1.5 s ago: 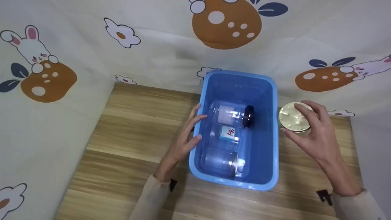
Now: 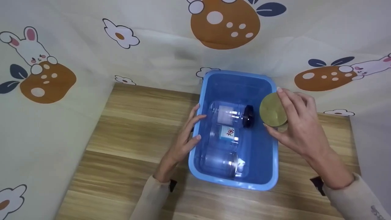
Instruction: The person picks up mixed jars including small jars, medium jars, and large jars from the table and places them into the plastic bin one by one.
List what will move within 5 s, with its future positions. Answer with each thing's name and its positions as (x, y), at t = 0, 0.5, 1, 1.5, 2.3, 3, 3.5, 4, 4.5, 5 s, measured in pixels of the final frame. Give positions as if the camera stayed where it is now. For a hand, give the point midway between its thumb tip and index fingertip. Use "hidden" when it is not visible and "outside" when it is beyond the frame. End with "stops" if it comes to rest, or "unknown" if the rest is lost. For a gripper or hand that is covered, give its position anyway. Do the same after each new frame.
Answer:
clear jar with gold lid: (277, 112) (271, 112) (264, 111) (254, 111) (243, 113) (237, 118) (234, 121) stops
right hand: (270, 111) (263, 110) (255, 111) (243, 111) (231, 112) (223, 117) (220, 122) (216, 123) stops

